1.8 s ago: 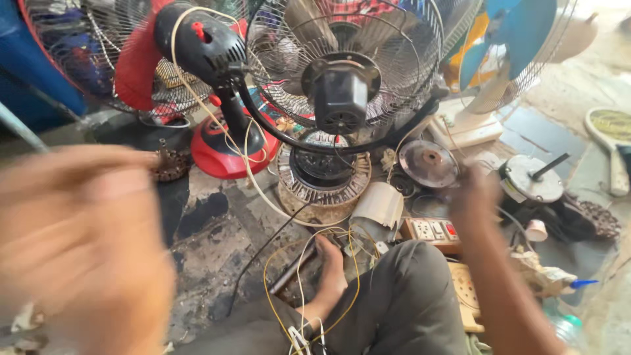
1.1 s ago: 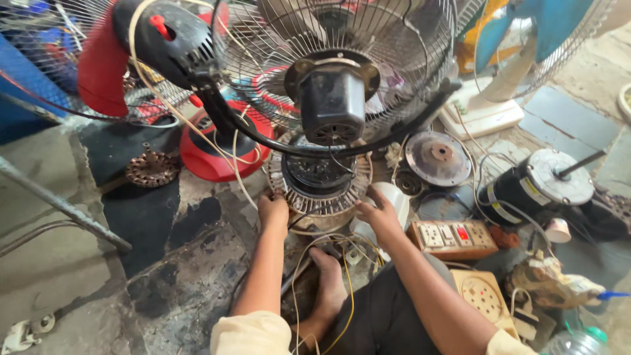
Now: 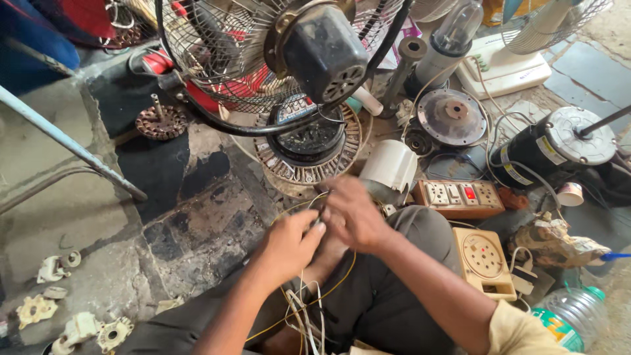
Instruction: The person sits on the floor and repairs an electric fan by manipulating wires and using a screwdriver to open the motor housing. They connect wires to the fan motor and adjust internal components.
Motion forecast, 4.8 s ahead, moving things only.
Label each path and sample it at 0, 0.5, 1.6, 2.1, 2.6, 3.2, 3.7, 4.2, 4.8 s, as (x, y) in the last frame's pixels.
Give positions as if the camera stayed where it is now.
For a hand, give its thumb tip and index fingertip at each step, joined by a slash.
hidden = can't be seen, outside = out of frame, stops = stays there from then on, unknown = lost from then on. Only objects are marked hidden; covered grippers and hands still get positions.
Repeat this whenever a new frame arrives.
black table fan with wire cage: (311, 69) (311, 69) (311, 69) (311, 69) (311, 69) (311, 69) (311, 69) (311, 69) (334, 65)
thin black fan cord: (320, 215) (360, 167) (367, 181) (374, 192) (362, 210) (319, 226) (309, 263) (323, 194) (299, 185)
left hand: (319, 227)/(315, 225) (258, 225)/(261, 221) (353, 179)/(349, 165) (366, 183)/(364, 180) (351, 190)/(347, 190) (309, 207)/(307, 204) (290, 195)/(291, 187) (318, 215)/(316, 204) (278, 175)/(273, 173)
right hand: (335, 218)/(336, 209) (361, 198)/(363, 197) (380, 189)/(371, 185) (372, 194)/(365, 188) (357, 197)/(354, 194) (332, 188)/(330, 181) (330, 208)/(328, 188) (367, 157)/(359, 153) (326, 174)/(327, 182)

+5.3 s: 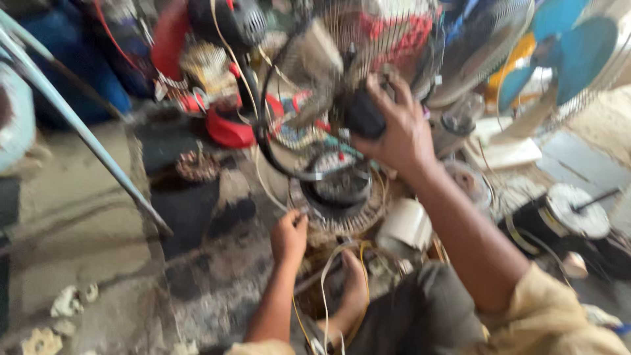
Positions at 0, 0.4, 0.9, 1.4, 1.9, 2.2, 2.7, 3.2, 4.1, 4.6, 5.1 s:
black table fan with wire cage: (355, 116) (357, 124) (359, 146) stops
thin black fan cord: (306, 214) (302, 213) (312, 248) stops
yellow test wire with plug: (365, 281) (365, 281) (365, 281) (365, 281) (365, 281) (365, 281) outside outside outside outside outside
bundled white cable: (320, 340) (320, 340) (320, 340) (320, 340) (320, 340) (320, 340) outside outside outside outside outside
left hand: (307, 216)/(302, 213) (306, 212)/(302, 212) (280, 249)/(272, 234) (217, 341)/(209, 324) (233, 327)/(224, 312) (272, 340)/(262, 329) outside outside outside outside outside
right hand: (352, 140)/(367, 74) (356, 136)/(370, 80) (392, 161)/(409, 123) (330, 230)/(330, 194) (318, 244)/(313, 223) (324, 352)/(313, 330) outside outside outside/(373, 333) (465, 304)/(372, 279) (315, 322)/(309, 314)

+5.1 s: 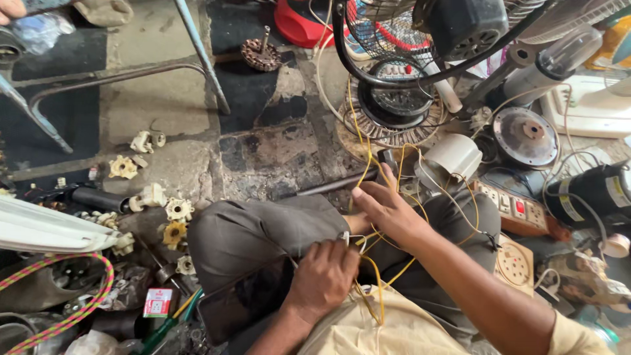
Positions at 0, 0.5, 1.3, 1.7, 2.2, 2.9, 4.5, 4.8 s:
yellow test wire with plug: (370, 247) (385, 244) (320, 182) (312, 201) (351, 182) (363, 208) (331, 201) (335, 200)
bundled white cable: (347, 242) (349, 264) stops
left hand: (354, 258)/(349, 248) (382, 281)/(388, 266) (282, 131)/(293, 127) (255, 122)/(269, 125) (335, 185)/(341, 195) (388, 170)/(377, 164) (247, 185)/(249, 222) unknown
right hand: (359, 195)/(353, 191) (400, 168)/(390, 177) (331, 221)/(325, 206) (339, 239)/(332, 225) (372, 175)/(370, 175) (495, 228)/(495, 217) (452, 194)/(454, 194) (473, 197)/(474, 189)

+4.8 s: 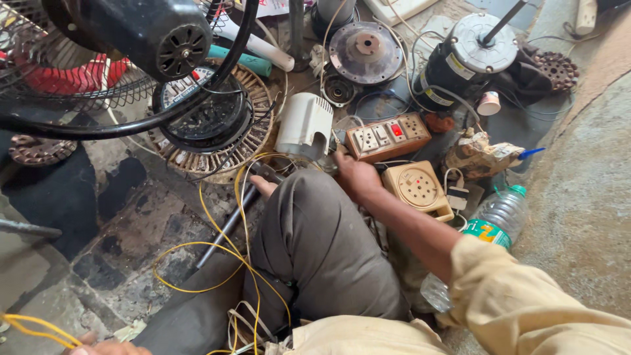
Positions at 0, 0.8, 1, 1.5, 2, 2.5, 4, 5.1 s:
yellow test wire with plug: (220, 253) (228, 240) (230, 237) (222, 240) (222, 235) (248, 235) (240, 183) (280, 159)
right hand: (343, 168)/(341, 158) (398, 107)/(394, 90) (396, 120)/(387, 103) (320, 181)/(317, 163) (352, 177)/(347, 175) (287, 267)/(284, 252) (337, 142)/(336, 136) (292, 157)/(290, 166)

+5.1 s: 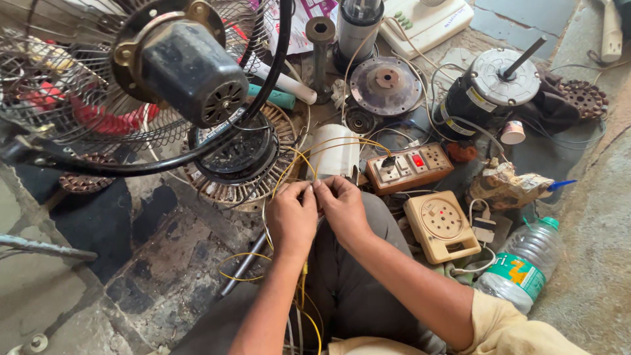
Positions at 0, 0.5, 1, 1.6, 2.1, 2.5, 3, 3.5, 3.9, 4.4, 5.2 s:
black table fan with wire cage: (195, 84) (195, 84) (195, 84) (195, 84) (195, 84) (195, 84) (195, 84) (195, 84) (195, 84) (195, 84) (203, 74)
yellow test wire with plug: (308, 182) (317, 190) (319, 189) (317, 190) (316, 191) (316, 191) (296, 181) (285, 192) (285, 188) (285, 171) (303, 189)
left hand: (309, 183)/(306, 183) (290, 138)/(282, 147) (295, 140)/(287, 148) (294, 141)/(286, 150) (290, 143)/(281, 151) (289, 144)/(281, 152) (277, 150)/(270, 159) (255, 187)/(251, 183) (255, 189)/(252, 185) (263, 179)/(260, 185) (236, 140)/(221, 121)
right hand: (318, 180)/(316, 189) (342, 141)/(339, 147) (339, 138)/(337, 146) (337, 138)/(336, 146) (337, 138)/(336, 147) (333, 138)/(332, 147) (330, 143)/(329, 149) (304, 150)/(308, 159) (302, 154)/(306, 162) (316, 150)/(316, 155) (330, 144)/(323, 150)

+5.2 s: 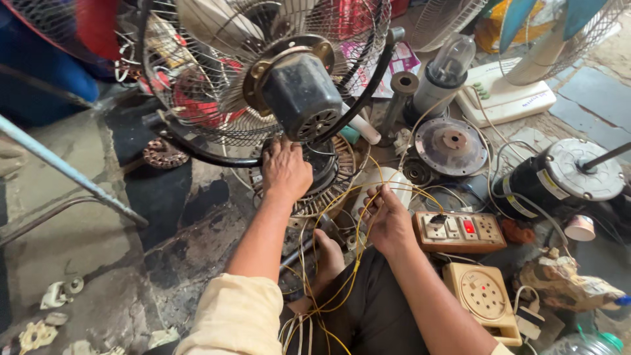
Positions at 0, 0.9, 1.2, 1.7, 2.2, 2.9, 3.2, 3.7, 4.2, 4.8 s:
thin black fan cord: (320, 209) (320, 209) (320, 209) (320, 209) (320, 209) (320, 209) (320, 209) (320, 209) (320, 209) (317, 225)
yellow test wire with plug: (350, 222) (344, 225) (349, 221) (348, 216) (347, 222) (297, 273) (272, 308) (261, 309) (237, 310) (282, 334)
left hand: (302, 161)/(292, 140) (341, 168)/(334, 170) (344, 172)/(340, 174) (345, 171)/(340, 173) (341, 171)/(335, 172) (263, 251)/(264, 252) (187, 270)/(192, 273) (180, 288)/(183, 285) (191, 280)/(192, 280) (205, 274)/(186, 271)
right hand: (388, 187)/(379, 190) (386, 182)/(381, 186) (382, 181)/(378, 186) (385, 178)/(382, 183) (387, 180)/(385, 185) (303, 237)/(309, 236) (434, 215)/(456, 197) (429, 215)/(441, 212) (417, 204)/(436, 182) (338, 214)/(341, 194)

